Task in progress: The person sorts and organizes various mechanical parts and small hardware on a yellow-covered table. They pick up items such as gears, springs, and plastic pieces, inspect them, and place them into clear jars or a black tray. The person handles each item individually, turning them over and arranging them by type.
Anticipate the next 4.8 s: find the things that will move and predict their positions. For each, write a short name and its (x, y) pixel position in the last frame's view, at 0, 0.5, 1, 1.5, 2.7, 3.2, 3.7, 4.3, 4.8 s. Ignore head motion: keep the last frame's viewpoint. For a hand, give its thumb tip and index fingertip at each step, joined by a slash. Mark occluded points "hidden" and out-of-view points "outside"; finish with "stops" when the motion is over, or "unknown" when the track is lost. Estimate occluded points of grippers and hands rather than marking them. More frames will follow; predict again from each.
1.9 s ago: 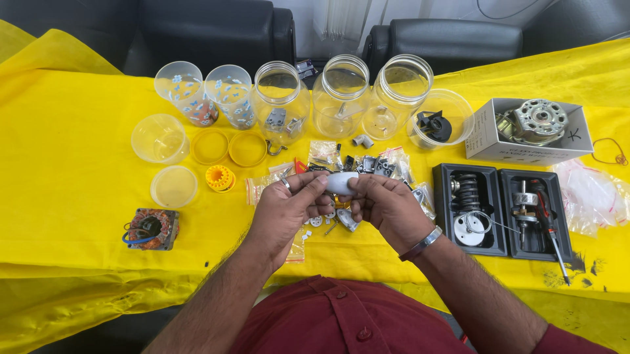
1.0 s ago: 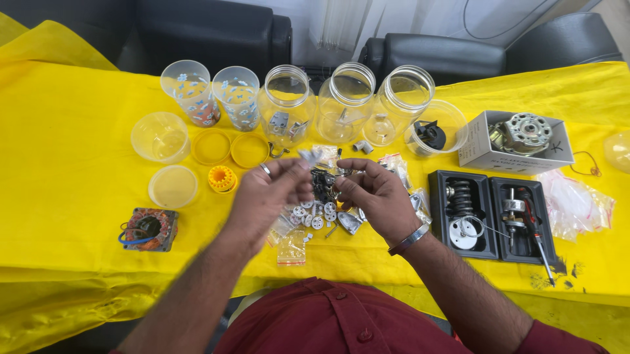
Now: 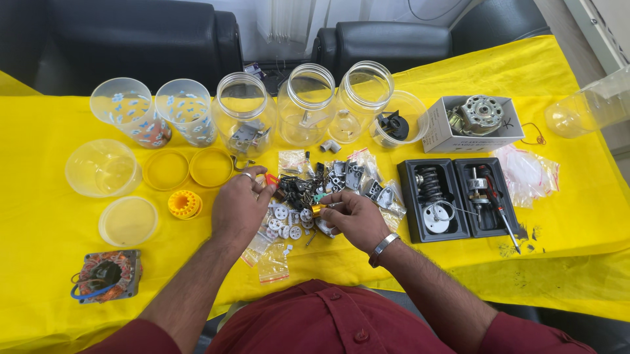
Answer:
small black plastic part: hidden hidden hidden hidden (299, 199) (292, 198) (296, 214) (412, 129) hidden
left hand: (274, 188)/(264, 172) (272, 186)/(262, 177) (260, 195)/(256, 198) (271, 195)/(260, 193) (289, 198)/(286, 205) (289, 213)/(286, 201) (289, 225)/(289, 215) (294, 224)/(277, 195) (298, 216)/(290, 195)
right hand: (324, 211)/(324, 204) (329, 215)/(328, 209) (308, 219)/(307, 210) (300, 226)/(299, 217) (299, 209)/(294, 195) (306, 198)/(291, 198) (313, 211)/(304, 210) (420, 130)/(422, 133) (369, 184)/(371, 174)

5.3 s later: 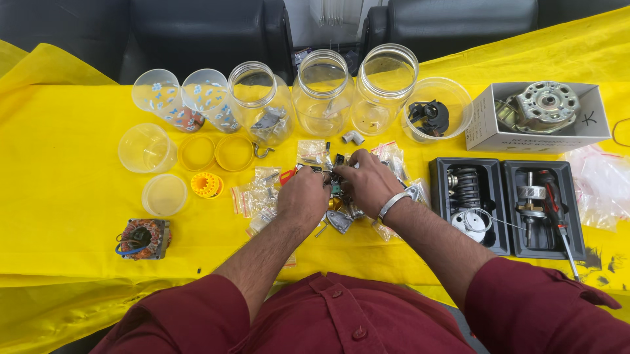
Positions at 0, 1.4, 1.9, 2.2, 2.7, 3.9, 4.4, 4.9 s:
thin dark bar piece: hidden (313, 190) (272, 197) (252, 191) (207, 135) hidden hidden hidden
tiny metal spring: hidden (351, 193) (319, 198) (306, 199) (299, 198) (263, 189) (184, 91) hidden
left hand: (330, 189)/(324, 185) (316, 195)/(317, 188) (270, 211)/(278, 203) (250, 204)/(258, 196) (213, 147)/(216, 141) (249, 192)/(261, 194) (173, 95)/(177, 101) (251, 186)/(253, 180)
right hand: (345, 188)/(335, 169) (367, 176)/(363, 179) (329, 197)/(324, 191) (316, 201)/(312, 197) (308, 202)/(305, 200) (277, 191)/(272, 189) (323, 188)/(318, 190) (317, 196)/(319, 183)

